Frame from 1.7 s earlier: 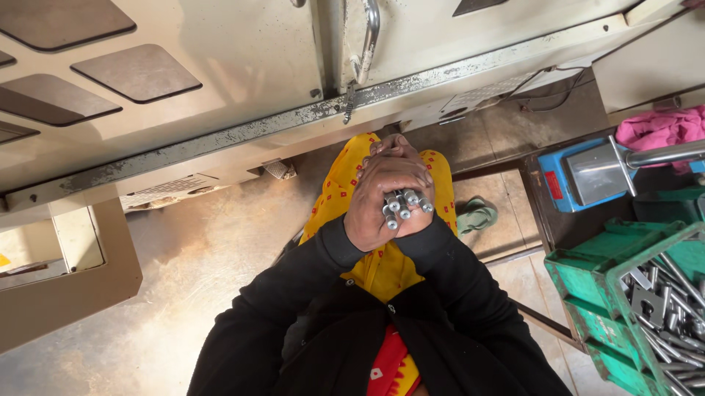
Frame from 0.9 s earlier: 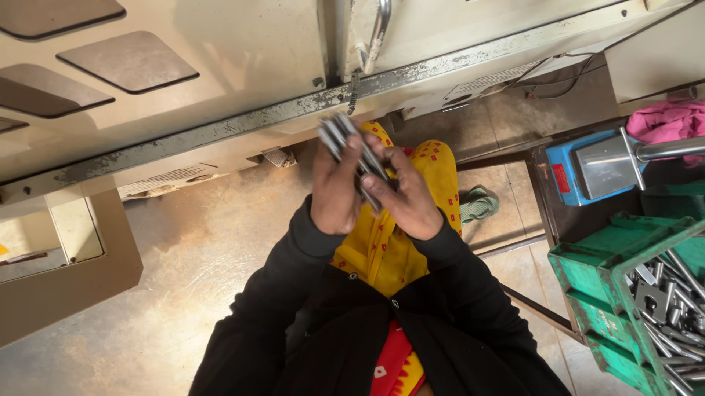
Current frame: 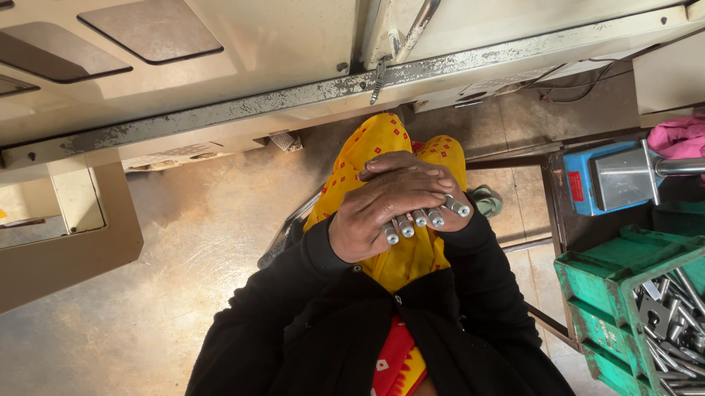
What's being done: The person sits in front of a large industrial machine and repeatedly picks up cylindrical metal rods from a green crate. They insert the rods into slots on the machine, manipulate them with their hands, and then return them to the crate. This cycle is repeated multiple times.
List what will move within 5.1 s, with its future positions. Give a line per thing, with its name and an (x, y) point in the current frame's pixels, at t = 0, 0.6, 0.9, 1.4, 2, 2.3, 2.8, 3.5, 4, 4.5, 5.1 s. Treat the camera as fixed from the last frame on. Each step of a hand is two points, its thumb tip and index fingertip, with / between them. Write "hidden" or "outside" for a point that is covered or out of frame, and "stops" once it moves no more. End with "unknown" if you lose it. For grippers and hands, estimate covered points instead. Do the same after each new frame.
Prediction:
sliding machine door with windows: (193, 42) (193, 42) (193, 42) (193, 42) (193, 42) (193, 42) (193, 42) (193, 42) outside outside outside
bunch of steel rods: (438, 211) (443, 222) (662, 346) hidden hidden hidden hidden hidden hidden hidden hidden
steel rod: (390, 233) (375, 208) (350, 188) (390, 197) (347, 230) (316, 212) (285, 192) (276, 172) outside outside (110, 22)
steel rod: (404, 225) (382, 206) (358, 187) (398, 195) (358, 231) (326, 210) (320, 169) (480, 88) (412, 7) (407, 16) (404, 9)
left hand: (423, 225)/(435, 198) (385, 191)/(395, 175) (358, 167)/(367, 162) (402, 184)/(414, 178) (343, 252)/(355, 231) (327, 218)/(342, 214) (297, 201)/(304, 186) (297, 135)/(316, 125) outside outside outside
right hand: (394, 189)/(377, 166) (442, 243)/(436, 235) (638, 362)/(651, 367) (465, 242)/(483, 218) (382, 205)/(365, 191) (330, 192)/(298, 178) (323, 181)/(315, 166) (448, 77)/(429, 69) (377, 0)/(388, 2) (365, 15)/(372, 2) outside

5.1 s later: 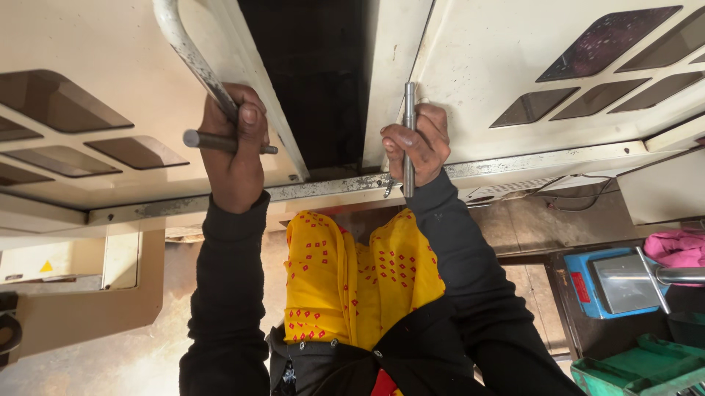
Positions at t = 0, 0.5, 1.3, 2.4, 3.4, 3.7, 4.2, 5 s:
sliding machine door with windows: (99, 116) (92, 115) (128, 116) (201, 121) (200, 125) (200, 126) stops
steel rod: (228, 143) (223, 146) (270, 141) (389, 133) (389, 139) (388, 140) (384, 146) (381, 157)
steel rod: (409, 140) (409, 139) (409, 140) (412, 155) (408, 151) stops
left hand: (250, 106)/(256, 108) (239, 106)/(245, 111) (293, 100)/(295, 104) (405, 111)/(409, 85) (409, 107)/(406, 82) (408, 105)/(404, 81) (407, 112)/(401, 78) (404, 121)/(400, 81)
right hand: (383, 132)/(385, 131) (384, 131)/(387, 129) (385, 133)/(385, 130) (395, 135)/(402, 129) (385, 137)/(398, 129) (386, 137)/(402, 132) (380, 137)/(404, 135) (385, 140)/(404, 139)

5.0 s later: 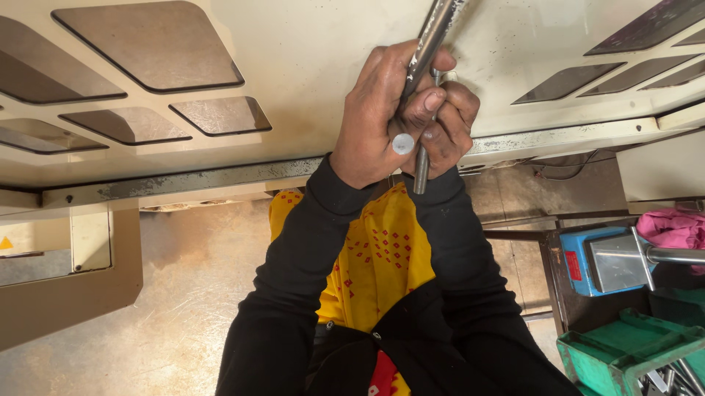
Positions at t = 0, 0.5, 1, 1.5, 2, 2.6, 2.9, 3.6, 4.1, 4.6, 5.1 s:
sliding machine door with windows: (171, 93) (171, 93) (173, 92) (184, 87) (187, 86) (187, 94) (190, 93) (243, 65) (218, 49) (205, 54) (204, 70)
steel rod: (402, 143) (407, 142) (406, 141) (400, 144) (400, 143) (379, 132) (373, 135) (374, 142) (368, 150) (366, 152) (360, 152)
steel rod: (426, 137) (426, 138) (425, 137) (424, 139) (425, 137) (428, 135) (419, 134) (425, 144) (425, 157) (424, 165) (448, 165)
left hand: (433, 100)/(433, 49) (440, 93)/(434, 47) (438, 97)/(432, 52) (438, 95)/(431, 57) (440, 94)/(433, 52) (402, 116)/(431, 52) (386, 120)/(427, 53) (385, 140)/(405, 64) (364, 168)/(407, 73) (371, 162)/(414, 67) (336, 151)/(413, 62)
right hand: (401, 118)/(431, 123) (395, 114)/(420, 112) (392, 114)/(419, 110) (399, 116)/(415, 115) (397, 118)/(419, 117) (412, 155)/(425, 117) (399, 144)/(412, 115) (404, 155)/(408, 127) (405, 167)/(412, 143) (406, 160)/(411, 138) (457, 165)/(432, 136)

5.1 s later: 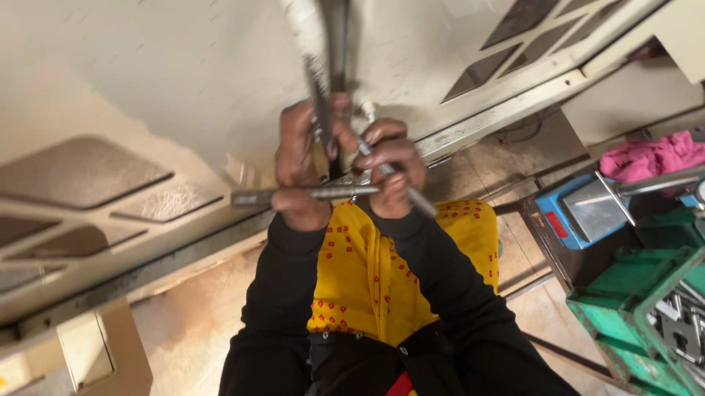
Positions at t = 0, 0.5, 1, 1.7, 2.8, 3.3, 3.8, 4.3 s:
sliding machine door with windows: (121, 176) (108, 186) (109, 187) (105, 189) (112, 193) stops
steel rod: (304, 195) (307, 186) (313, 184) (310, 177) (314, 248) (309, 258) (327, 249) (319, 252)
steel rod: (394, 177) (404, 159) (412, 150) (391, 151) (400, 281) (408, 278) (437, 276) (403, 334)
left hand: (278, 203)/(327, 98) (267, 195)/(321, 86) (274, 200)/(318, 86) (270, 206)/(321, 91) (280, 224)/(293, 222) (276, 234)/(290, 239) (267, 206)/(289, 224) (264, 203)/(284, 230)
right hand: (401, 175)/(372, 155) (423, 156)/(391, 143) (424, 152)/(398, 127) (399, 157)/(379, 125) (383, 274)/(394, 263) (387, 280)/(399, 271) (428, 276)/(429, 246) (386, 345)/(384, 323)

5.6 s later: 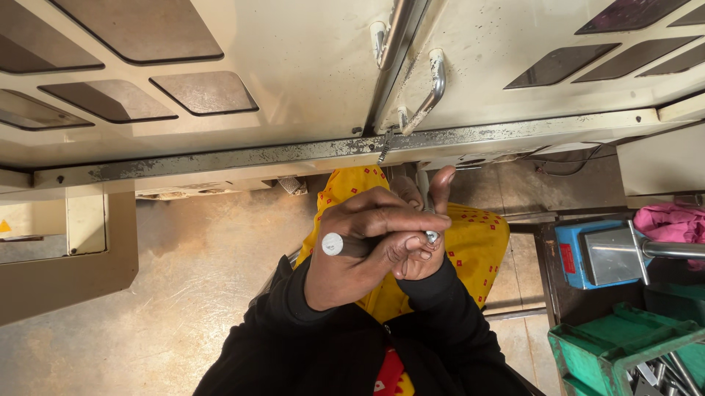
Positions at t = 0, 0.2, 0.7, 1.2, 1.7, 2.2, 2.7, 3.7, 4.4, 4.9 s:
sliding machine door with windows: (160, 66) (160, 66) (160, 66) (160, 66) (160, 66) (152, 65) (153, 64) (118, 48) outside outside
steel rod: (350, 246) (345, 241) (326, 217) (355, 212) (335, 195) (379, 62) (381, 60) (290, 82) (62, 107) outside
steel rod: (432, 225) (426, 219) (437, 232) (437, 233) (424, 231) (448, 112) (440, 133) (424, 115) (416, 112) (424, 116)
left hand: (420, 240)/(433, 224) (413, 234)/(424, 220) (376, 202)/(406, 192) (390, 207)/(406, 190) (364, 185)/(397, 176) (414, 57)/(421, 18) (410, 62)/(415, 58) (328, 70)/(327, 71) (47, 74)/(79, 90) outside
right hand: (459, 173)/(417, 211) (467, 181)/(414, 207) (447, 241)/(432, 210) (431, 232)/(431, 209) (412, 233)/(419, 206) (424, 100)/(445, 80) (422, 113)/(413, 84) (405, 110)/(398, 88) (395, 106)/(392, 86) (409, 113)/(409, 95)

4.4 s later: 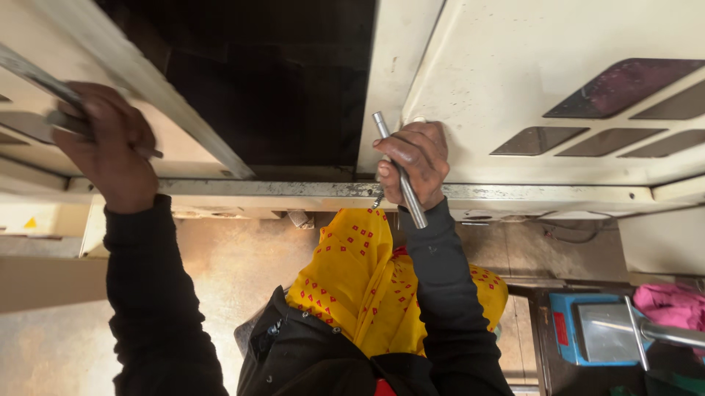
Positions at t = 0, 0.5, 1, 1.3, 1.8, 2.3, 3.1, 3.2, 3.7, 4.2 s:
sliding machine door with windows: (66, 77) (4, 115) outside outside hidden hidden hidden hidden hidden hidden
steel rod: (101, 133) outside (116, 69) (181, 53) (304, 235) (457, 295) (410, 189) stops
steel rod: (399, 169) (408, 174) (412, 180) (406, 180) (449, 319) outside stops
steel rod: hidden hidden hidden (227, 43) (322, 221) (479, 307) (602, 349) (598, 347) (596, 354) (620, 352)
left hand: (96, 107)/(119, 121) outside unknown
right hand: (380, 162)/(382, 145) (395, 169)/(398, 154) (402, 185)/(407, 169) (396, 185)/(403, 166) (442, 309)/(456, 298) (509, 369)/(538, 358) (585, 335)/(599, 339) (579, 335)/(593, 340) (571, 341)/(583, 348) (587, 338)/(598, 347)

